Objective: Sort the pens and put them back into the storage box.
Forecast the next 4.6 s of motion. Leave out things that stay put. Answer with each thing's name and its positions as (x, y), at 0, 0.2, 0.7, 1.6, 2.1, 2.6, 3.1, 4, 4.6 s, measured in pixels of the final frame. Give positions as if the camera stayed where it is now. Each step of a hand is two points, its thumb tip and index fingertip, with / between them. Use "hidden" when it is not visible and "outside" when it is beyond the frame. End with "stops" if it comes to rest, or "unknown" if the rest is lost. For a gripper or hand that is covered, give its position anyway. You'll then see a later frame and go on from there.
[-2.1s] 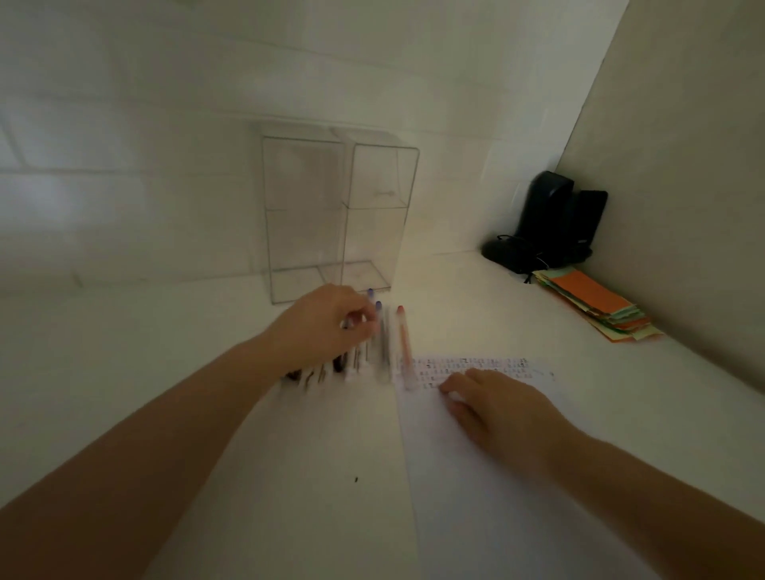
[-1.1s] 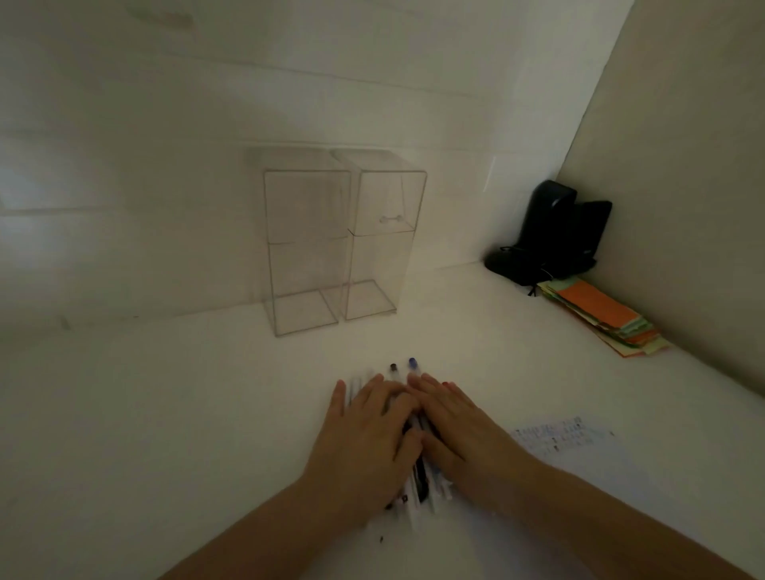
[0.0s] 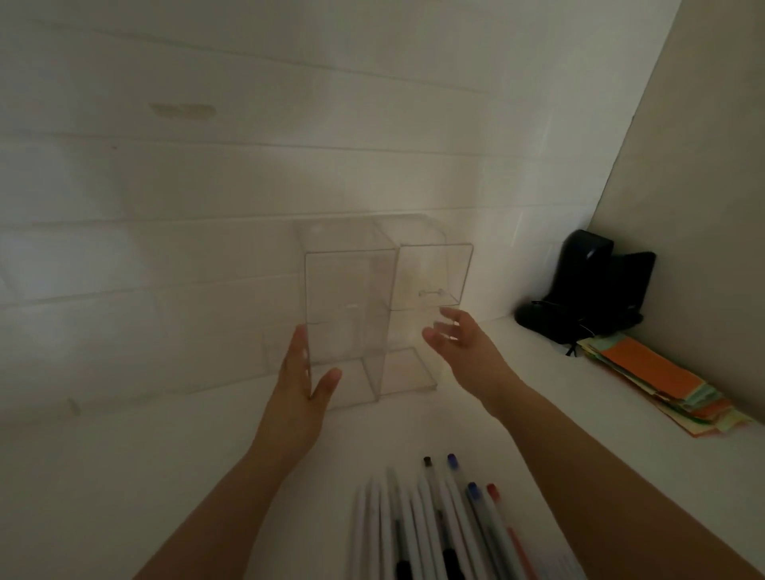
clear plastic lidded box: (345, 317) (378, 331) (400, 361) (412, 363) (418, 365) (417, 356) (403, 328) (404, 343) (404, 343)
clear plastic lidded box: (422, 309) (461, 329) (495, 359) (513, 367) (510, 367) (509, 360) (497, 337) (500, 349) (500, 349)
bunch of white pens: (363, 532) (363, 532) (363, 532) (363, 532) (363, 532) (363, 532) (363, 532) (363, 532) outside
white pen: (386, 532) (386, 532) (386, 532) (386, 532) (386, 532) (386, 532) (386, 532) (386, 532) (389, 572)
left hand: (336, 369)/(301, 320) (365, 382)/(341, 330) (389, 385)/(345, 276) (416, 282)/(383, 237) (378, 375)/(380, 244) (380, 294)/(380, 235) (351, 137)/(384, 217) (323, 300)/(327, 297) outside
right hand: (424, 327)/(436, 306) (473, 353)/(478, 335) (523, 373)/(533, 287) (547, 260)/(507, 254) (545, 388)/(538, 262) (578, 354)/(542, 259) (582, 138)/(516, 231) (577, 283)/(559, 285) outside

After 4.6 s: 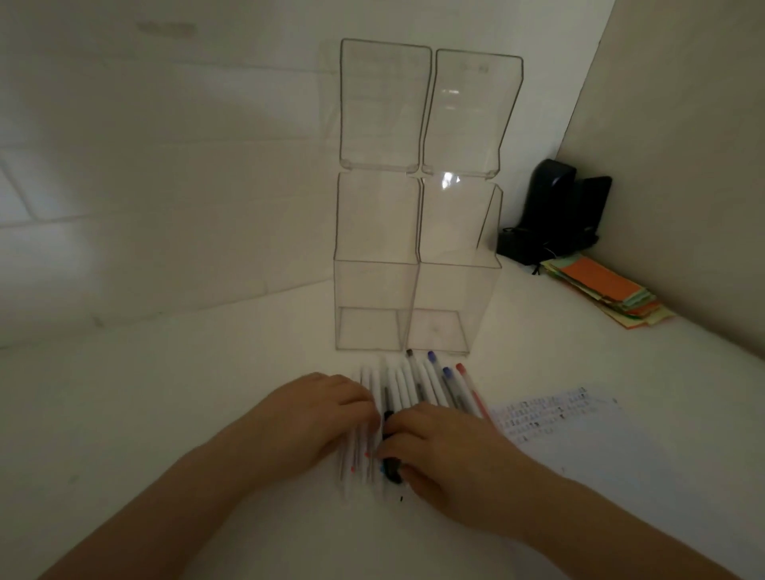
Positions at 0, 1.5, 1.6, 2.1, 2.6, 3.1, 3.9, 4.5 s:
bunch of white pens: (355, 437) (387, 290) (382, 308) stops
white pen: (377, 419) (414, 299) (395, 301) (395, 301) (395, 301) (395, 301) hidden hidden
bunch of white pens: (396, 389) (396, 389) (396, 389) (403, 412) (403, 430) hidden hidden (375, 305)
white pen: (408, 386) (408, 386) (408, 386) (417, 401) (429, 403) (491, 270) hidden hidden
pair of white pens: (430, 386) (430, 386) (430, 386) (430, 386) (430, 386) (430, 386) (430, 386) (445, 432)
white pen: (466, 396) (466, 396) (466, 396) (466, 396) (466, 396) (466, 396) (466, 396) (484, 430)
pair of black-capped pens: (392, 431) (392, 431) (392, 431) (392, 431) (392, 431) (392, 431) (392, 431) (413, 435)
left hand: (343, 429)/(371, 428) (389, 259)/(379, 213) (376, 279)/(386, 242) (414, 477)/(392, 456) (406, 496)/(435, 475) (442, 420)/(460, 420) (398, 291)/(400, 271) (428, 442)/(454, 442)
right hand: (399, 469)/(377, 463) (424, 276)/(411, 248) (424, 333)/(402, 318) (421, 485)/(404, 480) (445, 429)/(430, 422) (557, 241)/(557, 223) (443, 323)/(423, 320) (501, 454)/(486, 448)

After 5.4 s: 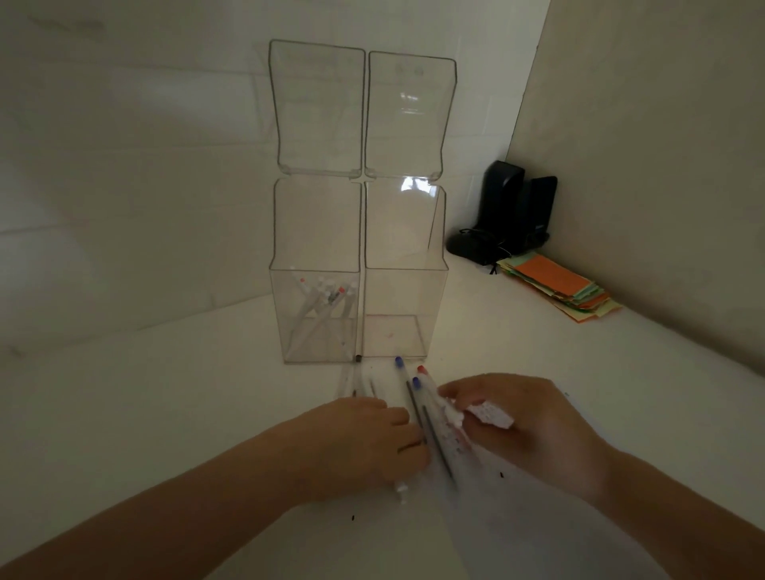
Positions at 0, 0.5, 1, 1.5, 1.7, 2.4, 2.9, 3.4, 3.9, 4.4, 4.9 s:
clear plastic lidded box: (318, 243) (318, 243) (318, 243) (318, 243) (318, 243) (318, 243) (318, 243) (318, 243) (318, 243) (317, 230) (307, 215)
pair of white pens: (394, 460) (296, 218) (334, 285) (333, 301) stops
white pen: (460, 413) (424, 222) (344, 267) (340, 290) (340, 290) (340, 290) hidden hidden hidden hidden hidden
pair of black-capped pens: (357, 392) (357, 392) (357, 392) (357, 392) (336, 434) (367, 427) (337, 322) (386, 208) (368, 268) stops
bunch of blue and red pens: (432, 421) (432, 421) (432, 421) (432, 421) (428, 415) (406, 415) (458, 329) (429, 214) (400, 296) stops
left hand: (399, 460)/(410, 463) (309, 218)/(321, 211) (318, 237)/(331, 221) (301, 416)/(332, 420) (328, 419)/(360, 429) (370, 422)/(381, 423) (365, 343)/(383, 330) (400, 222)/(407, 207) (398, 226)/(410, 210) (266, 80)/(271, 82) (208, 101)/(260, 115)
right hand: (455, 417)/(448, 407) (440, 228)/(454, 220) (351, 241)/(350, 221) (458, 389)/(433, 387) (464, 415)/(431, 409) (427, 451)/(403, 442) (441, 355)/(416, 359) (411, 212)/(414, 214) (416, 228)/(410, 217) (449, 92)/(444, 114) (490, 141)/(462, 135)

